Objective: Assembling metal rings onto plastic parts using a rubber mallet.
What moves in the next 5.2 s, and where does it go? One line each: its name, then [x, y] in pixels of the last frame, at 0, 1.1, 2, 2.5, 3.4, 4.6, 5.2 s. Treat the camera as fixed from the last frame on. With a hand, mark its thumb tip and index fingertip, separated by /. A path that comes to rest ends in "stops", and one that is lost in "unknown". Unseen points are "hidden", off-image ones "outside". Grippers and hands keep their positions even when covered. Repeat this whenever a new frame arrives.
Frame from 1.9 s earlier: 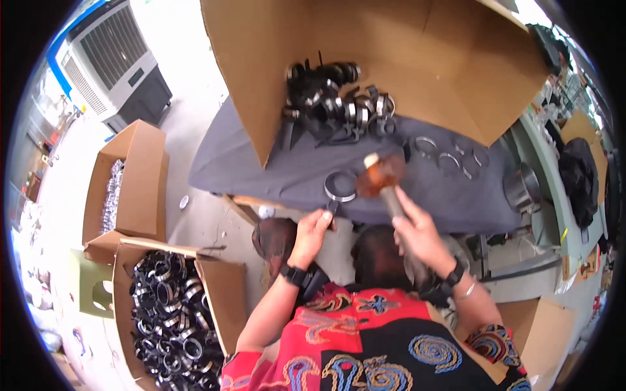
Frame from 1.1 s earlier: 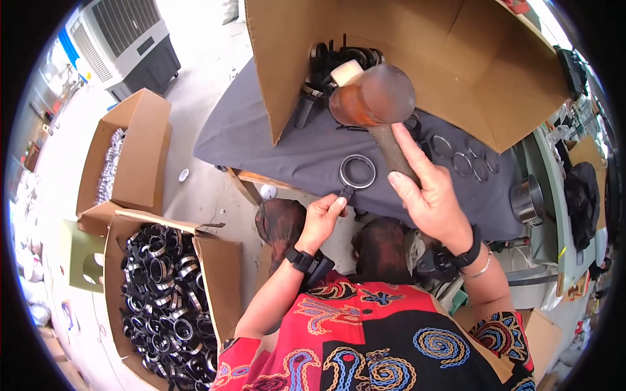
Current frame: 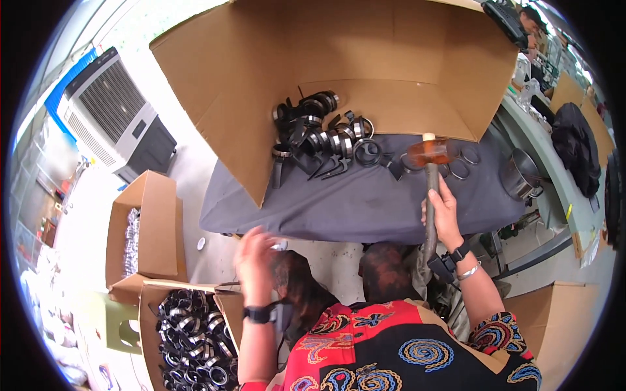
rubber mallet with amber head: [431, 181] [422, 177] [355, 203] [360, 199] [377, 219] [332, 204] [374, 171]
black plastic handle with metal ring: [370, 153] [324, 221] [338, 215] [335, 215] [328, 214] stops
left hand: [260, 243]/[262, 233] [321, 245]/[322, 248] [332, 238]/[337, 249] [330, 238]/[335, 249] [326, 239]/[334, 250] stops
right hand: [431, 190]/[435, 170] [421, 193]/[423, 171] [365, 221]/[355, 188] [366, 213]/[361, 182] [378, 251]/[374, 216] [346, 216]/[335, 185] [377, 192]/[376, 154]

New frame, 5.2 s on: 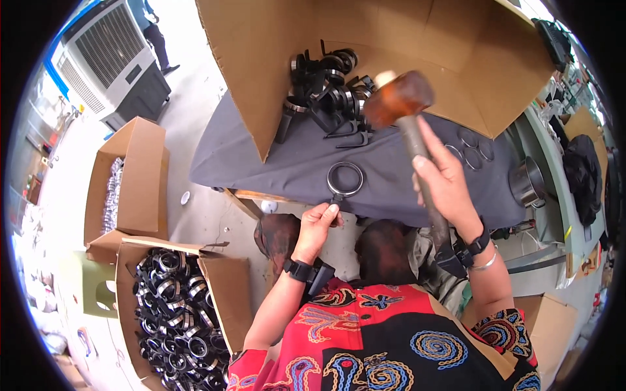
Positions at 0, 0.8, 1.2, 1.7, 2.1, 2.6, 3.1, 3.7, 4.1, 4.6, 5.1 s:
rubber mallet with amber head: [413, 142] [428, 171] [454, 159] [441, 161] [438, 158] [441, 159] [437, 160] [397, 158] [374, 162] [361, 165] [373, 155]
black plastic handle with metal ring: [343, 182] [309, 182] hidden hidden hidden hidden hidden hidden hidden hidden hidden
black plastic handle with metal ring: hidden hidden hidden [350, 136] [343, 125] [341, 157] [352, 179] [367, 172] [340, 183] [349, 180] [349, 180]
left hand: [337, 206]/[342, 217] [303, 207]/[311, 214] [156, 259]/[160, 247] [359, 153]/[349, 148] [342, 140]/[335, 139] [319, 171]/[319, 187] [340, 202]/[344, 210] [348, 200]/[349, 212] [331, 205]/[333, 214] [341, 203]/[343, 215] [343, 204]/[345, 216]
right hand: [413, 165]/[416, 125] [426, 192]/[432, 164] [451, 169]/[455, 151] [435, 177]/[445, 156] [434, 170]/[447, 150] [437, 168]/[436, 162] [433, 181]/[431, 169] [394, 183]/[394, 149] [379, 186]/[374, 147] [371, 186]/[359, 149] [387, 186]/[379, 138]

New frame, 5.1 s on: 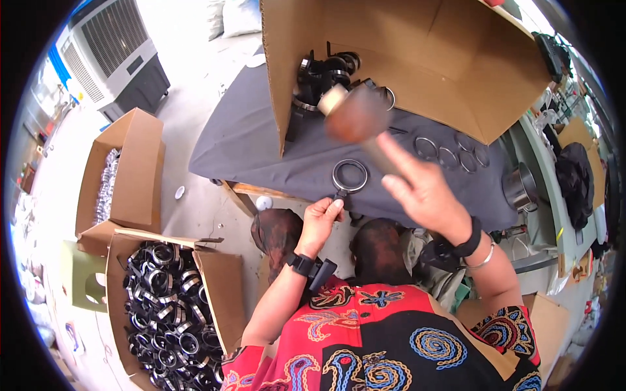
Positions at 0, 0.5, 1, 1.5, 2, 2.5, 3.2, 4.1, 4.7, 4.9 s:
rubber mallet with amber head: [377, 152] [422, 161] [383, 207] [372, 150] [439, 159] [443, 168] [443, 169] [444, 167] [444, 165] [437, 159]
black plastic handle with metal ring: [348, 179] [349, 179] [345, 177] [347, 176] [160, 257] hidden hidden hidden hidden hidden
left hand: [341, 202]/[343, 215] [342, 201]/[343, 214] [340, 204]/[342, 217] [343, 200]/[345, 212] [170, 255]/[179, 253] [180, 267]/[168, 259] [164, 336]/[162, 331] [202, 356]/[198, 344] [267, 174]/[269, 166] [330, 139]/[329, 128]
right hand: [389, 182]/[383, 136] [412, 189]/[419, 152] [390, 226]/[390, 191] [374, 184]/[371, 141] [437, 161]/[441, 140] [443, 163]/[443, 151] [446, 166]/[445, 153] [445, 168]/[447, 155] [438, 178]/[449, 158] [433, 177]/[443, 155]

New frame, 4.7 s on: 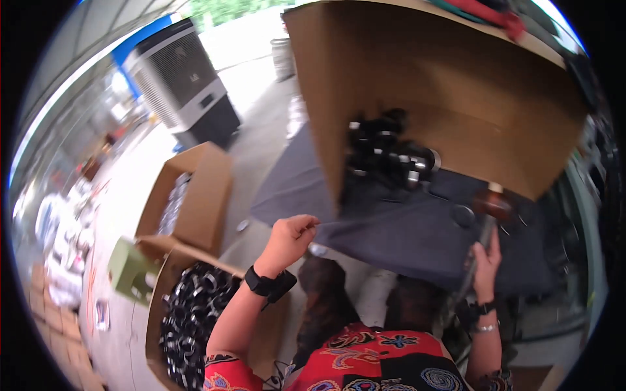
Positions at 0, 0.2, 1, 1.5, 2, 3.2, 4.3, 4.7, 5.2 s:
rubber mallet with amber head: [486, 230] [479, 224] [492, 234] [493, 231] [500, 229] [401, 234] [432, 201] [452, 206] [424, 266]
black plastic handle with metal ring: hidden hidden hidden [396, 195] [388, 241] [371, 241] [390, 240] stops
left hand: [313, 232]/[317, 224] [374, 204]/[375, 193] [409, 194]/[406, 191] [385, 199]/[382, 211] [381, 259]/[382, 268] [359, 263]/[361, 273] [381, 263]/[381, 273] stops
right hand: [478, 244]/[493, 222] [473, 243]/[486, 219] [482, 243]/[497, 221] [482, 242]/[495, 219] [491, 237]/[493, 227] [402, 254]/[407, 220] [429, 235]/[431, 197] [443, 236]/[448, 200] [427, 283]/[437, 249]

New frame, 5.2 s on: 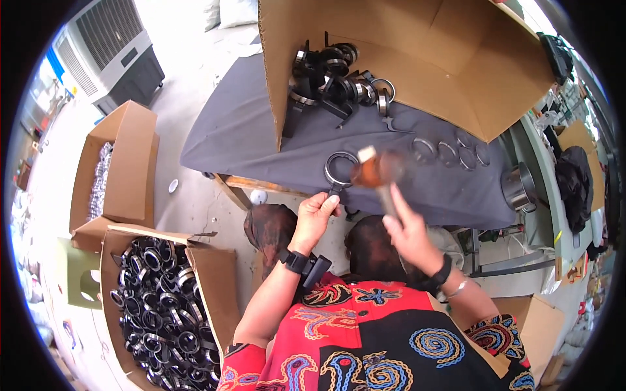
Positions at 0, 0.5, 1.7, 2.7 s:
rubber mallet with amber head: [387, 195] [361, 172] [392, 170] [452, 166]
left hand: [334, 199]/[335, 212] [335, 198]/[336, 211] [336, 197]/[338, 208] [370, 147]/[370, 136]
right hand: [394, 214]/[399, 177] [372, 196]/[362, 156] [391, 195]/[394, 158] [443, 176]/[450, 160]

